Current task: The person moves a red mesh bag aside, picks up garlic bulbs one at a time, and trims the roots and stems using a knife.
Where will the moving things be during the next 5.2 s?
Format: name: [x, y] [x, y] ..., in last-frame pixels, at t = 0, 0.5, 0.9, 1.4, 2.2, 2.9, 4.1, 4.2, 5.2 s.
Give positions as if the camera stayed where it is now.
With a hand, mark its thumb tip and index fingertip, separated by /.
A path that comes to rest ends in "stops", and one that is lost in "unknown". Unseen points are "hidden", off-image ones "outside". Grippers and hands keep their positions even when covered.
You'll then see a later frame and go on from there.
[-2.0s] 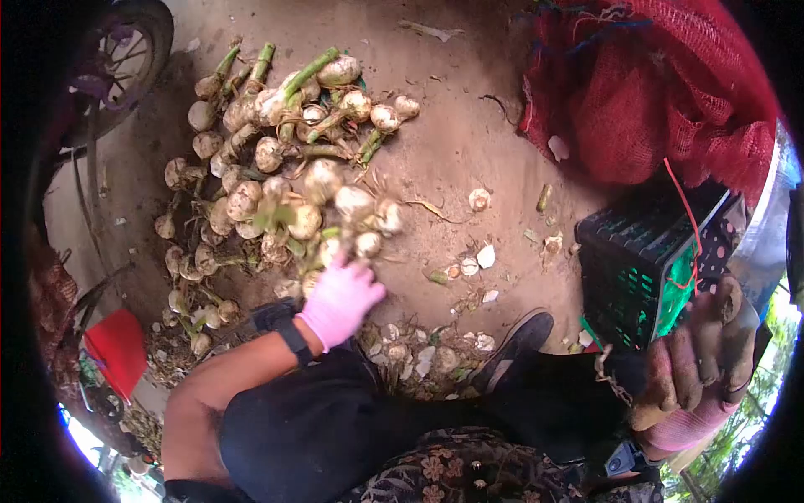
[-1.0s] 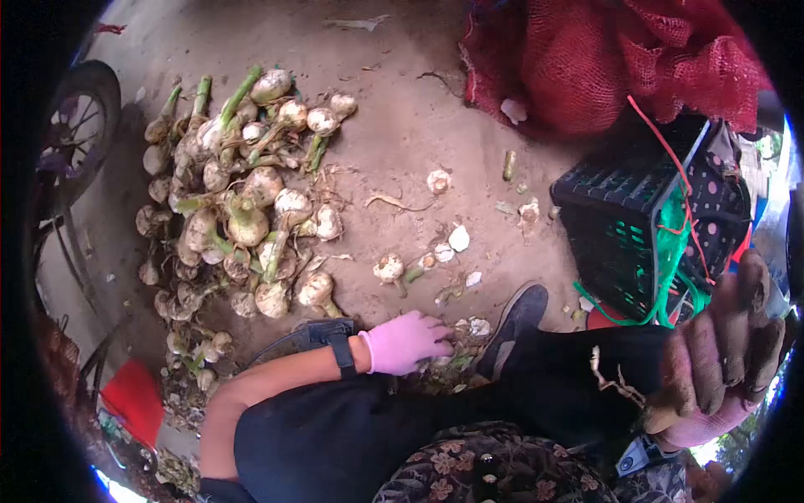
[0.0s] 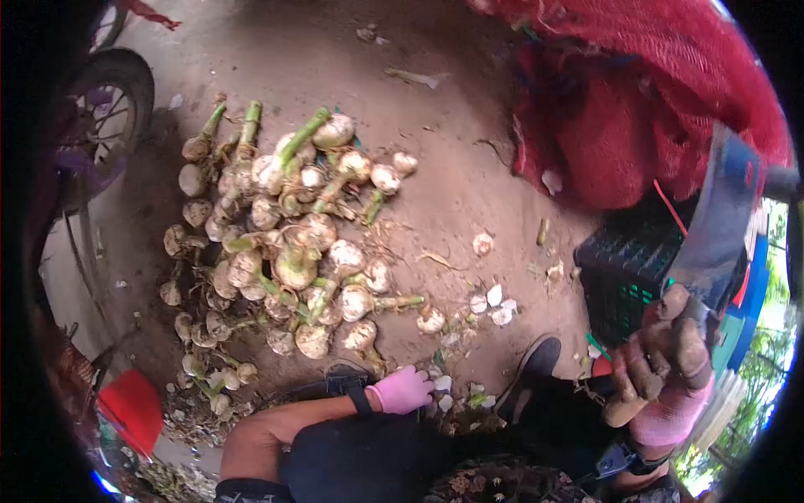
broad-bladed knife: [710, 245] [512, 97] [434, 90] [370, 80] [347, 80] [362, 87] [360, 307] [359, 298] [384, 393]
garlic bulb with stem: [356, 302] [296, 254] [286, 251] [262, 242] [352, 456] hidden hidden hidden hidden
garlic bulb with stem: hidden hidden hidden hidden [297, 339] [297, 348] [292, 365] [282, 374] [345, 369]
left hand: [417, 403]/[420, 400] [346, 285]/[336, 246] [346, 285]/[327, 259] [308, 282]/[304, 254] [375, 456]/[367, 438] [319, 368]/[299, 356] [333, 377]/[269, 362] [321, 388]/[259, 371] [347, 390]/[339, 358]
right hand: [693, 328]/[671, 302] [493, 214]/[513, 188] [457, 144]/[482, 131] [381, 87]/[387, 69] [371, 93]/[373, 80] [372, 97]/[350, 79] [422, 297]/[410, 282] [424, 289]/[413, 274] [415, 329]/[389, 329]

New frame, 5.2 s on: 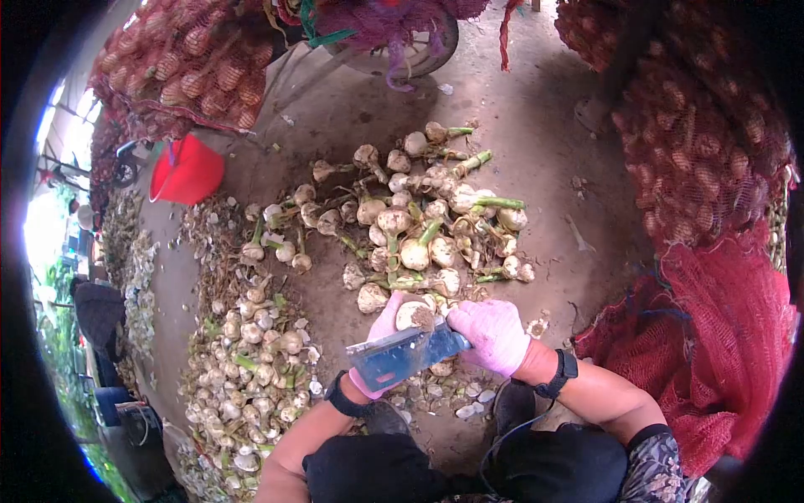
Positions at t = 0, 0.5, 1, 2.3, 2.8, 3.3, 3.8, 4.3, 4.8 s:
broad-bladed knife: [408, 352] [491, 260] [500, 264] [481, 273] [433, 335] [496, 265] [500, 272] [449, 314] [465, 307]
garlic bulb with stem: [445, 282] [445, 282] [449, 284] [441, 330] [399, 300] [336, 340] hidden hidden hidden
garlic bulb with stem: [423, 309] [423, 309] [423, 309] [423, 309] [423, 309] [423, 309] [429, 319] [403, 324] [401, 316]
left hand: [422, 319]/[426, 307] [342, 384]/[337, 362] [452, 299]/[441, 270] [456, 353]/[446, 316] [397, 300]/[418, 294] [340, 366]/[339, 339] [426, 333]/[436, 307] [428, 338]/[414, 305] [423, 338]/[403, 296]
right hand: [462, 341]/[456, 325] [515, 295]/[515, 281] [511, 305]/[520, 294] [511, 296]/[512, 286] [482, 346]/[477, 327] [517, 297]/[520, 282] [514, 309]/[519, 299] [481, 336]/[480, 325] [486, 336]/[491, 327]

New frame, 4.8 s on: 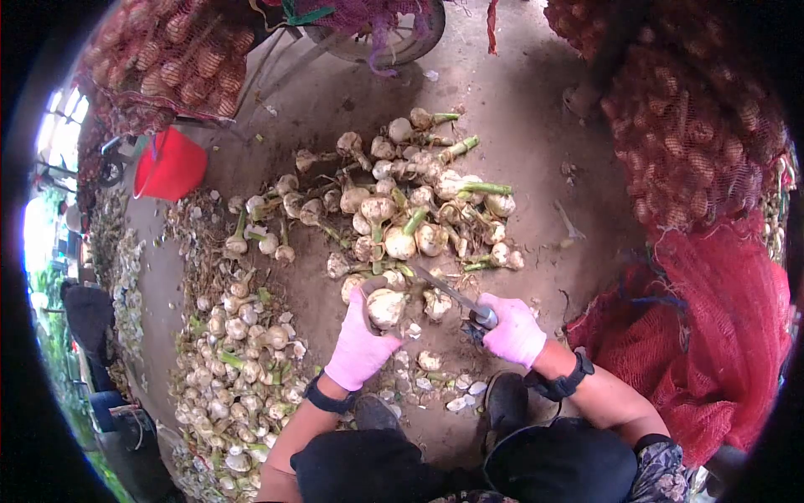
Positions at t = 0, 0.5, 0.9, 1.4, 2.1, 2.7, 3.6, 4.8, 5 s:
broad-bladed knife: [452, 296] [413, 340] [399, 360] [476, 248] [486, 267] [408, 340] [484, 250] [484, 253] [471, 262]
garlic bulb with stem: [386, 307] [412, 307] [409, 315] [399, 350] hidden hidden hidden hidden hidden
garlic bulb with stem: [393, 280] [393, 280] [393, 280] [393, 280] [389, 290] [423, 298] [448, 349] hidden hidden
left hand: [409, 329]/[387, 285] [424, 332]/[407, 288] [436, 331]/[412, 293] [419, 365]/[400, 326] [434, 320]/[443, 286] [438, 327]/[420, 279] [461, 374]/[457, 322] [295, 346]/[288, 318] [376, 315]/[389, 286]
right hand: [476, 326]/[480, 316] [464, 345]/[464, 329] [460, 357]/[453, 338] [498, 284]/[489, 272] [499, 304]/[511, 296] [473, 342]/[465, 325] [502, 283]/[500, 276] [502, 294]/[502, 279] [491, 300]/[496, 287]

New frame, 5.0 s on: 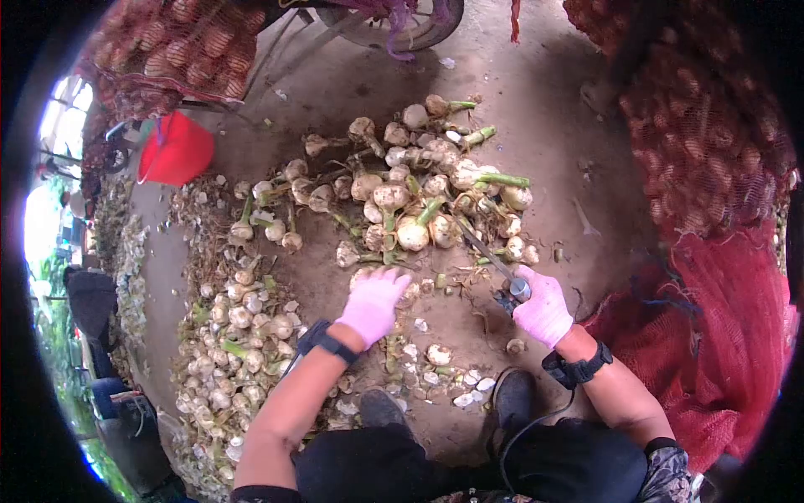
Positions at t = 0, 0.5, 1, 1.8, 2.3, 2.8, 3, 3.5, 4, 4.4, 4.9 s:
broad-bladed knife: [487, 255] [440, 308] [419, 349] [442, 321] [480, 262] [499, 258] [505, 266] [418, 334] [450, 295] [453, 301] [441, 314]
garlic bulb with stem: [366, 280] [423, 281] [434, 297] [374, 275] [401, 306] hidden hidden hidden hidden hidden hidden
small garlic bulb: [438, 355] [438, 355] [438, 355] [438, 355] [438, 355] [438, 355] [446, 351] [423, 306] [432, 328] [392, 295] [405, 326]
left hand: [387, 307]/[401, 278] [441, 319]/[426, 266] [452, 313]/[428, 277] [385, 278]/[383, 263] [377, 285]/[404, 288] [434, 370]/[427, 346] [445, 366]/[435, 338] [446, 352]/[435, 292] [455, 348]/[436, 308] [414, 311]/[401, 280] [383, 307]/[413, 308]
right hand: [506, 296]/[512, 283] [484, 326]/[485, 312] [478, 342]/[474, 325] [485, 327]/[480, 312] [501, 294]/[499, 280] [508, 297]/[515, 283] [510, 301]/[518, 291] [480, 344]/[472, 326] [496, 314]/[493, 302] [488, 319]/[486, 304] [489, 316]/[483, 302]

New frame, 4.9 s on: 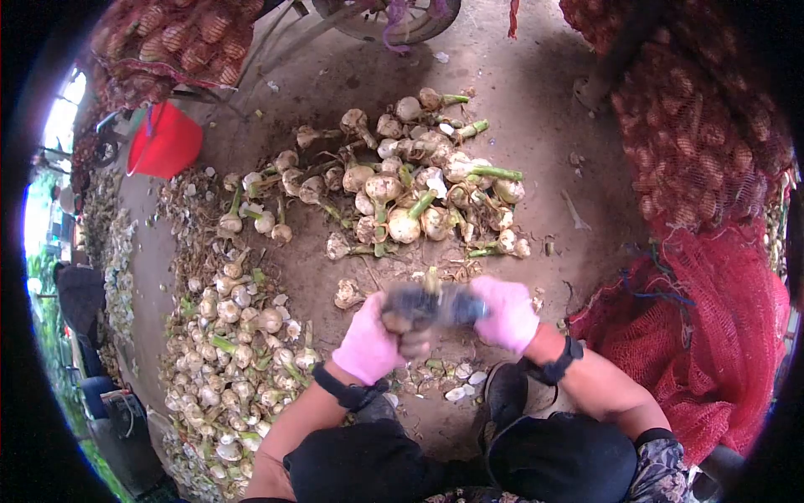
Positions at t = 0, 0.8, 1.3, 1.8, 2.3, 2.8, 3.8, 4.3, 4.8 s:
broad-bladed knife: [433, 306] [466, 279] [486, 288] [443, 285] [393, 343] [484, 235] [456, 263] [470, 254] [426, 274]
garlic bulb with stem: [348, 294] [344, 285] [370, 301] [373, 286] [394, 297] [412, 340] hidden hidden hidden
large garlic bulb with green stem: [403, 225] [403, 225] [403, 225] [403, 225] [403, 225] [403, 225] [421, 279] [397, 302] [394, 272]
left hand: [375, 298]/[406, 299] [360, 300]/[349, 273] [398, 320]/[382, 278] [396, 313]/[364, 262] [425, 322]/[395, 269] [430, 363]/[408, 305] [408, 267]/[413, 248] [406, 312]/[400, 285] [382, 296]/[379, 265]
right hand: [482, 307]/[476, 294] [483, 310]/[487, 301] [494, 299]/[491, 290] [478, 323]/[481, 308] [457, 346]/[448, 326] [500, 274]/[497, 267] [491, 293]/[491, 282] [494, 290]/[489, 273] [466, 303]/[466, 292]

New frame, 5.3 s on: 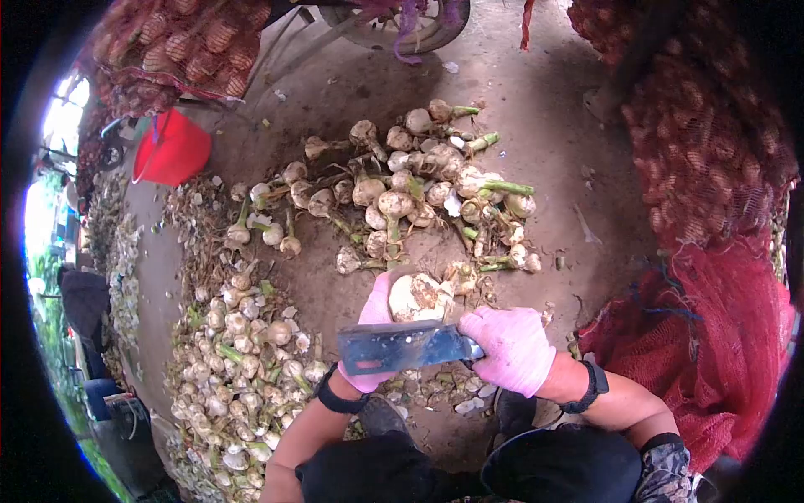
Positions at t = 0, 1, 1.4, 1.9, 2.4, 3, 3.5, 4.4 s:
broad-bladed knife: [406, 347] [488, 263] [480, 285] [410, 349] [478, 259] [425, 320] [496, 247] [422, 306]
dirty garlic bulb with stem: hidden [390, 333] [403, 319] [419, 302] [445, 350] [385, 295] [336, 337] hidden
left hand: [442, 329]/[414, 270] [309, 383]/[294, 352] [416, 337]/[402, 309] [440, 339]/[421, 276] [458, 364]/[433, 305] [365, 293]/[387, 290] [334, 343]/[351, 326] [389, 324]/[374, 290]
right hand: [477, 352]/[469, 333] [522, 295]/[517, 281] [512, 313]/[509, 303] [479, 352]/[473, 336] [498, 298]/[495, 287] [474, 331]/[474, 317] [518, 289]/[516, 275] [457, 327]/[460, 319]

